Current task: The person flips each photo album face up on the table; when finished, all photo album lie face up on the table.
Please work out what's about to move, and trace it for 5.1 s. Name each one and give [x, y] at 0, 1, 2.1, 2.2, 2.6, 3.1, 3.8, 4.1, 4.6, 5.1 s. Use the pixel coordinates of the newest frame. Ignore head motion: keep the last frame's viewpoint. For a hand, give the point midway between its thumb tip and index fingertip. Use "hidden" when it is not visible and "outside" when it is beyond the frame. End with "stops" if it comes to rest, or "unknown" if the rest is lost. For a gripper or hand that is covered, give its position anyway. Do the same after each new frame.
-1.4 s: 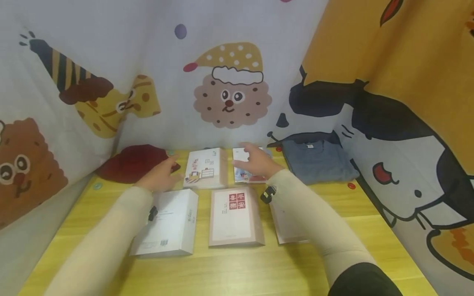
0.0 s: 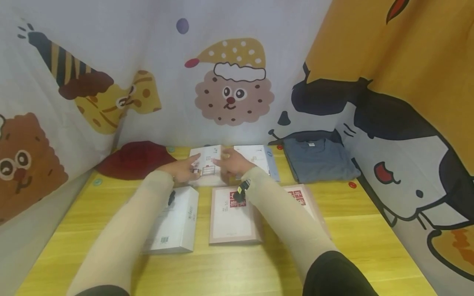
pale pink photo album with colorful illustration: [207, 165] [209, 164] [208, 156] [207, 156] [202, 155] [200, 157] [205, 160] stops
left hand: [200, 164] [203, 165] [208, 150] [207, 149] [205, 144] [203, 145] [199, 157] [196, 160] [195, 168] [194, 166]
right hand: [219, 155] [222, 156] [215, 146] [214, 145] [206, 146] [203, 153] [213, 162] [215, 166] [217, 170] [217, 169]

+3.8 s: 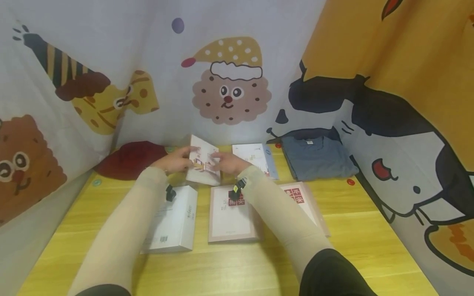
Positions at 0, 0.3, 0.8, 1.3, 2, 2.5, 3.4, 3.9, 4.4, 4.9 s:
left hand: [197, 156] [194, 159] [193, 168] [192, 165] [189, 161] [201, 151] [240, 155] [245, 160] [246, 162] [250, 159]
right hand: [211, 161] [213, 165] [215, 169] [216, 168] [216, 162] [237, 148] [275, 149] [275, 154] [272, 154] [271, 153]

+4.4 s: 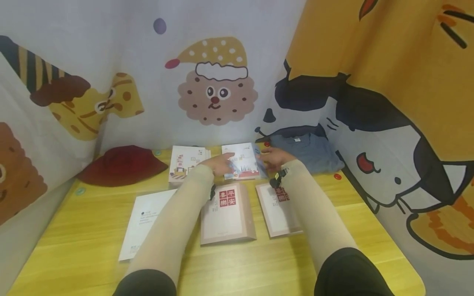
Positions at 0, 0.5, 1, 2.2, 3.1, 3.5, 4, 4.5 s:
blue and white illustrated photo album: [243, 160] [244, 158] [244, 155] [240, 150] [241, 151] [244, 154] [247, 158] [246, 161]
left hand: [236, 162] [239, 159] [245, 153] [245, 138] [238, 141] [240, 148] [238, 155] [234, 163]
right hand: [261, 153] [260, 152] [257, 146] [246, 137] [244, 149] [253, 155] [256, 158] [259, 161]

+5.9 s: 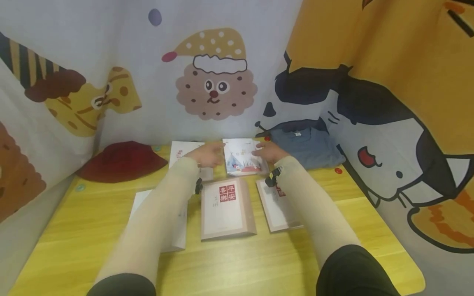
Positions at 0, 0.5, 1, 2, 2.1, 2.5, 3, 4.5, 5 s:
white photo album with black text: [158, 220] [158, 220] [158, 220] [158, 220] [158, 220] [158, 220] [159, 217] [164, 209] [162, 205]
left hand: [224, 151] [195, 143] [171, 159] [156, 189] [154, 192] [151, 198] [152, 203] [159, 200] [160, 195]
right hand: [256, 149] [242, 149] [217, 164] [180, 204] [179, 205] [179, 209] [179, 209] [179, 201] [176, 202]

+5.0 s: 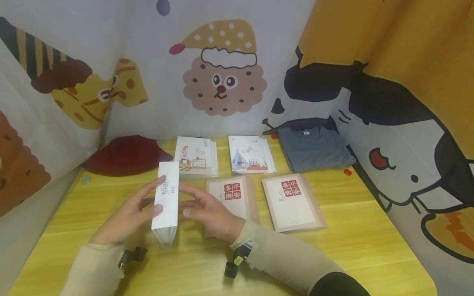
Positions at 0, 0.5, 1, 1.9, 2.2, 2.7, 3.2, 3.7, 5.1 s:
left hand: [164, 191] [156, 189] [149, 195] [150, 203] [150, 203] [156, 188] [197, 188] [231, 199] [239, 196]
right hand: [180, 199] [175, 209] [177, 206] [179, 204] [180, 204] [202, 194] [236, 186] [253, 187] [250, 186]

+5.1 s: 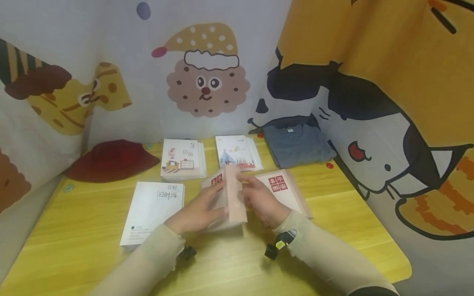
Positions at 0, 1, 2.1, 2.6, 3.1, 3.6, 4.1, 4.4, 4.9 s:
left hand: [228, 194] [223, 190] [206, 198] [218, 189] [252, 192] [277, 198] [281, 197] [285, 193] [288, 186]
right hand: [238, 184] [225, 190] [230, 191] [246, 185] [281, 172] [298, 177] [298, 182] [297, 181] [296, 174]

